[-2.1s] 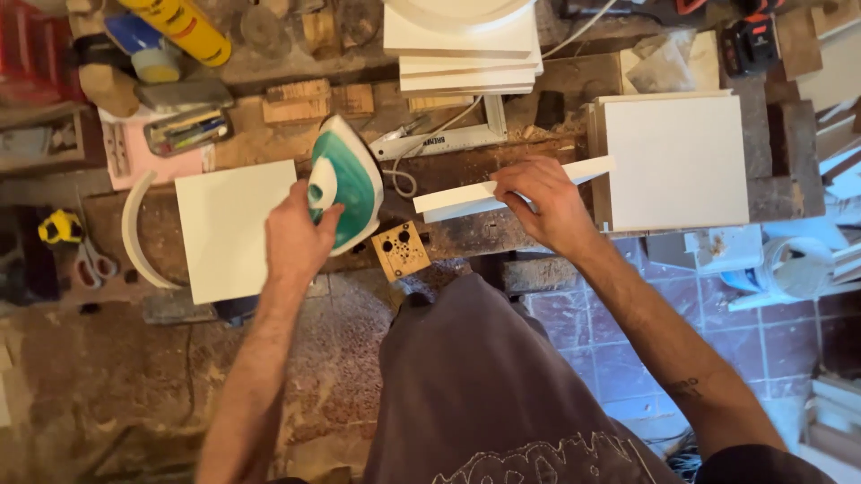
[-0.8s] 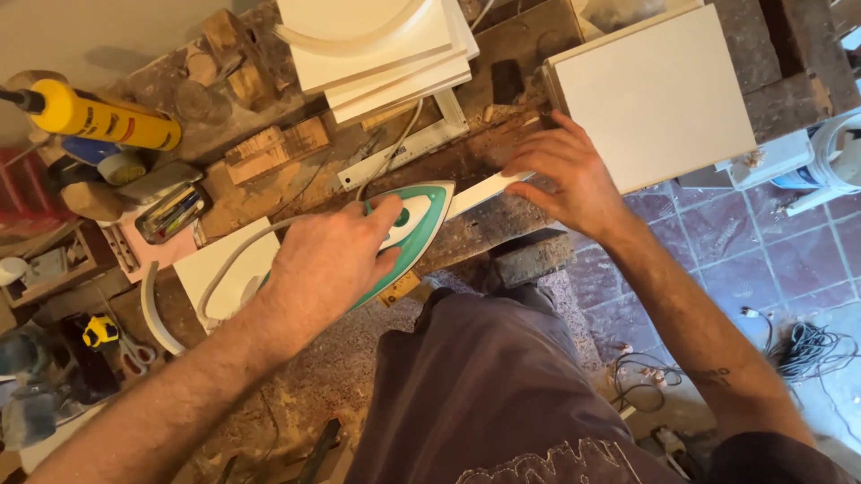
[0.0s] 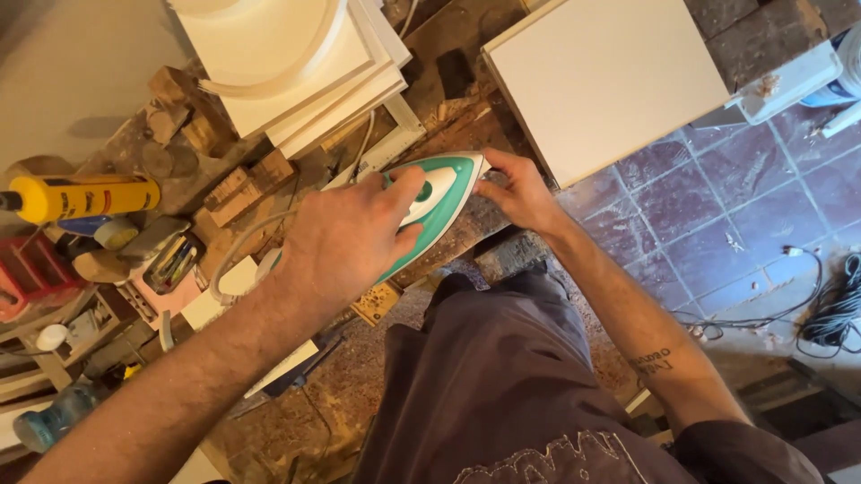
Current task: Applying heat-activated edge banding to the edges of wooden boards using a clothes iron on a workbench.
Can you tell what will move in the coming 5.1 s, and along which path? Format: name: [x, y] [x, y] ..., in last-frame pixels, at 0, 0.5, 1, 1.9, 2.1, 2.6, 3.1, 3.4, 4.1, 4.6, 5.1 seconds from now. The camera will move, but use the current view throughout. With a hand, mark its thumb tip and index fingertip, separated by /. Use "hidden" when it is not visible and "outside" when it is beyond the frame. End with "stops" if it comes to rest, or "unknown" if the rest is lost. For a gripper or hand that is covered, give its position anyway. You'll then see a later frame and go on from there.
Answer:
teal and white clothes iron: [404, 222] [418, 217] [421, 218] [412, 232] [413, 232] [414, 241] [367, 276] [325, 302] [412, 232] [420, 214] [419, 214]
white square board: [482, 169] [489, 175] [490, 177] [469, 205] [469, 205] [478, 196] [450, 196] [424, 215] hidden hidden hidden
left hand: [417, 226]/[400, 189] [426, 217]/[412, 187] [435, 224]/[416, 189] [421, 239]/[412, 202] [422, 236]/[414, 207] [426, 245]/[411, 209] [379, 281]/[360, 248] [334, 309]/[317, 280] [422, 237]/[417, 205] [457, 212]/[454, 174] [451, 208]/[465, 172]

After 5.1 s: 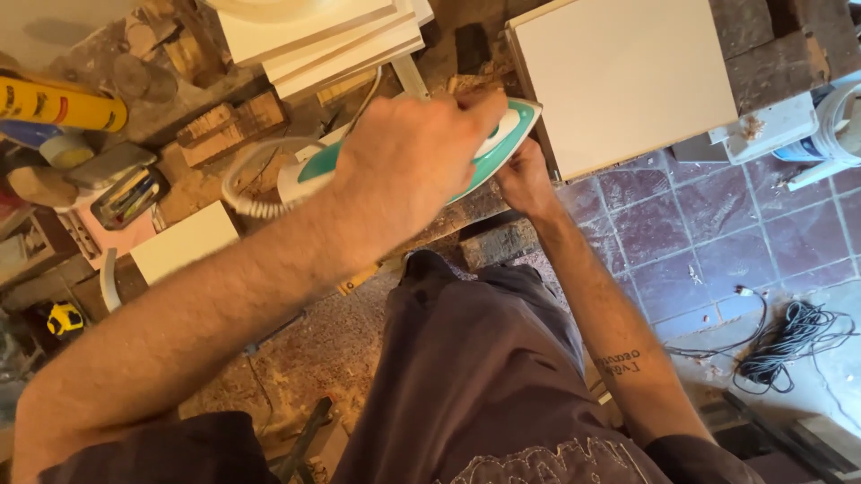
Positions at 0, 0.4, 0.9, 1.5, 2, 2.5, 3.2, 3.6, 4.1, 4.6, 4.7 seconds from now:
teal and white clothes iron: [430, 157] [431, 156] [425, 166] [286, 242] [309, 222] [417, 152] [204, 252] [198, 214] [219, 242] stops
white square board: hidden hidden hidden [420, 176] [436, 162] [429, 172] [420, 185] [395, 184] [420, 292] [461, 315] [467, 318]
small wooden block with holes: [358, 280] [358, 280] [358, 280] [358, 280] [358, 280] [358, 280] [358, 280] [358, 280] [358, 280] [352, 253] [351, 256]
left hand: [465, 158]/[488, 118] [487, 170]/[495, 99] [472, 182]/[481, 109] [308, 242]/[274, 205] [319, 223]/[320, 174] [452, 130]/[448, 112] [174, 265]/[146, 229] [161, 246]/[130, 230] [194, 290]/[164, 276] [350, 278]/[294, 241] [346, 283]/[298, 243]
right hand: [480, 154]/[472, 153] [484, 153]/[476, 147] [473, 155]/[466, 143] [469, 151]/[469, 139] [463, 151]/[466, 141] [460, 155]/[462, 139] [470, 165]/[472, 136] [449, 156]/[446, 143] [433, 205]/[480, 234] [481, 220]/[494, 242] [484, 225]/[498, 238]

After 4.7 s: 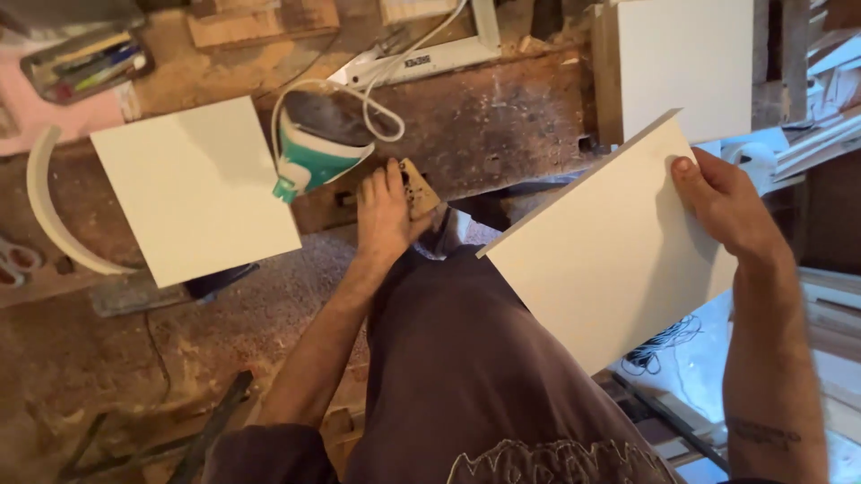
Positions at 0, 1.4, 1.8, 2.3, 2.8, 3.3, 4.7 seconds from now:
white square board: [612, 249] [716, 241] [726, 247] [741, 248] [753, 259] [758, 268] [722, 239]
small wooden block with holes: [414, 192] [521, 237] [626, 162] [667, 130] [691, 120] [684, 119] [610, 185]
left hand: [432, 214]/[392, 161] [599, 239]/[597, 185] [708, 164]/[708, 112] [776, 116]/[766, 78] [854, 105]/[783, 79] [848, 117]/[778, 100] [730, 182]/[696, 140]
right hand: [679, 158]/[665, 176] [779, 168]/[770, 193] [738, 169]/[739, 175] [763, 171]/[763, 172] [757, 180]/[751, 190] [755, 185]/[756, 203] [759, 166]/[757, 182]

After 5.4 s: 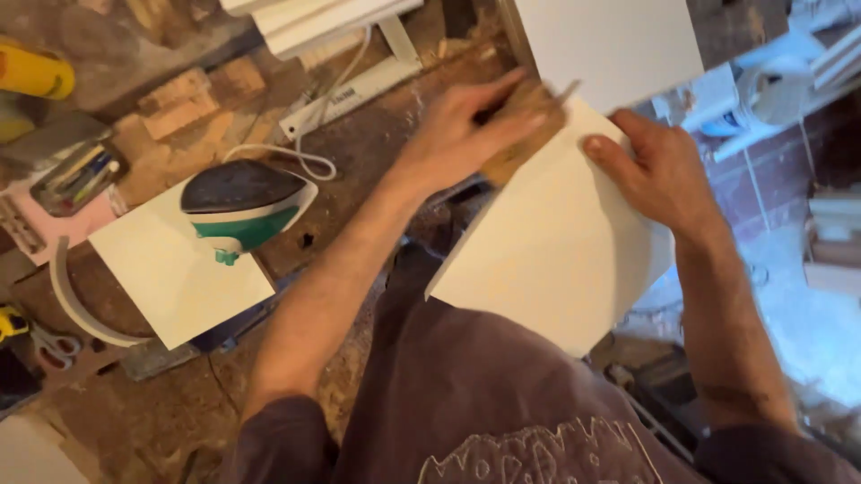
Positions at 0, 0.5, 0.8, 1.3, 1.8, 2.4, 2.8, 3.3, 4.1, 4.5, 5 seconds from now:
white square board: [558, 235] [616, 213] [687, 165] [682, 106] [607, 25] [613, 29] stops
small wooden block with holes: [522, 130] [392, 237] [389, 186] [380, 186] [380, 186] [380, 186] [380, 186] [380, 186] [380, 186] [380, 186] [369, 196]
white square board: [175, 273] [175, 273] [175, 273] [175, 273] [175, 273] [175, 273] [175, 273] [175, 273] outside [98, 401] [539, 192]
left hand: [540, 121]/[534, 80] [406, 219]/[397, 181] [413, 197]/[375, 149] [602, 125]/[598, 100] [564, 55]/[542, 39] [555, 60]/[533, 35] [468, 203]/[449, 180] [255, 334]/[232, 340] [91, 411]/[53, 421] outside [400, 261]/[352, 191]
right hand: [593, 140]/[608, 149] [709, 112]/[705, 138] [828, 75]/[792, 106] [801, 19]/[782, 46] outside outside outside [402, 217]/[361, 164] [363, 257]/[359, 227] [353, 303]/[377, 176] [602, 157]/[620, 168]

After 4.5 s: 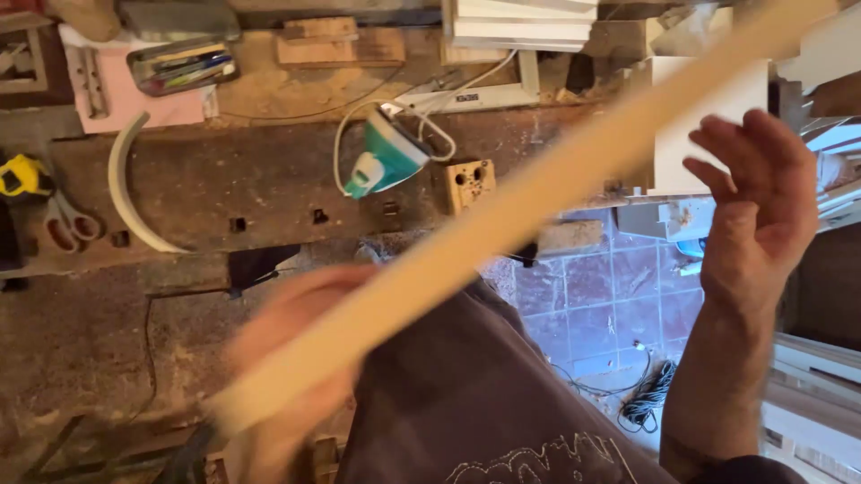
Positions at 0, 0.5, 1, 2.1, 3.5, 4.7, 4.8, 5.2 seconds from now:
small wooden block with holes: [471, 184] [471, 183] [386, 259] [252, 223] stops
white square board: [518, 208] [691, 213] [645, 192] [517, 203] [561, 177] hidden hidden hidden
white edge banding strip: hidden hidden hidden [117, 212] [573, 216] [557, 180] stops
left hand: [287, 339]/[293, 342] [524, 240]/[514, 163] [406, 274]/[381, 232] [186, 261]/[184, 272] [465, 233]/[465, 228] [467, 191]/[473, 176] [467, 190]/[474, 173] [469, 188]/[476, 168]
right hand: [732, 204]/[749, 120] [756, 200]/[764, 214] [688, 184]/[713, 193] [590, 203]/[590, 186] [665, 201]/[668, 209] [635, 173]/[643, 177] [634, 172]/[641, 177] [638, 169]/[643, 167]

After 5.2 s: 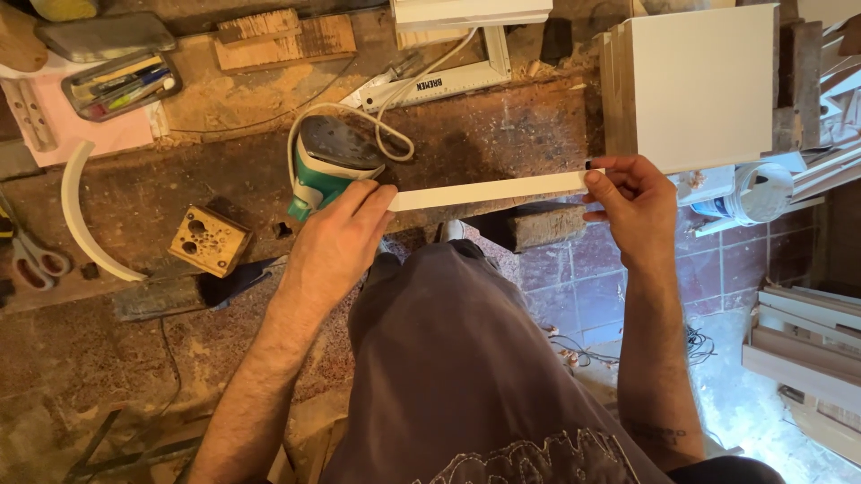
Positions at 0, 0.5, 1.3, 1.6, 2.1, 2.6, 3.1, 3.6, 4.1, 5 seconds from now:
teal and white clothes iron: [334, 164] [334, 164] [334, 164] [334, 164] [334, 164] [334, 164] [334, 164] [334, 163] [326, 139] [369, 210]
white edge banding strip: [492, 191] [490, 190] [490, 190] [490, 192] [490, 190] [488, 193] [488, 192] [487, 193] [499, 196] [519, 199]
left hand: [390, 213]/[394, 192] [391, 211]/[393, 188] [390, 211]/[390, 190] [392, 212]/[394, 192] [391, 213]/[395, 193] [387, 213]/[390, 193] [383, 213]/[382, 193] [330, 215]/[288, 187] [316, 174]/[292, 144] [425, 234]/[415, 197]
right hand: [588, 170]/[597, 164] [594, 168]/[590, 163] [589, 170]/[597, 153] [553, 191]/[551, 182] [542, 193]/[545, 189] [498, 199]/[498, 195] [497, 196]/[499, 195] [496, 197]/[499, 197] [507, 201]/[504, 198] [523, 207]/[521, 200]

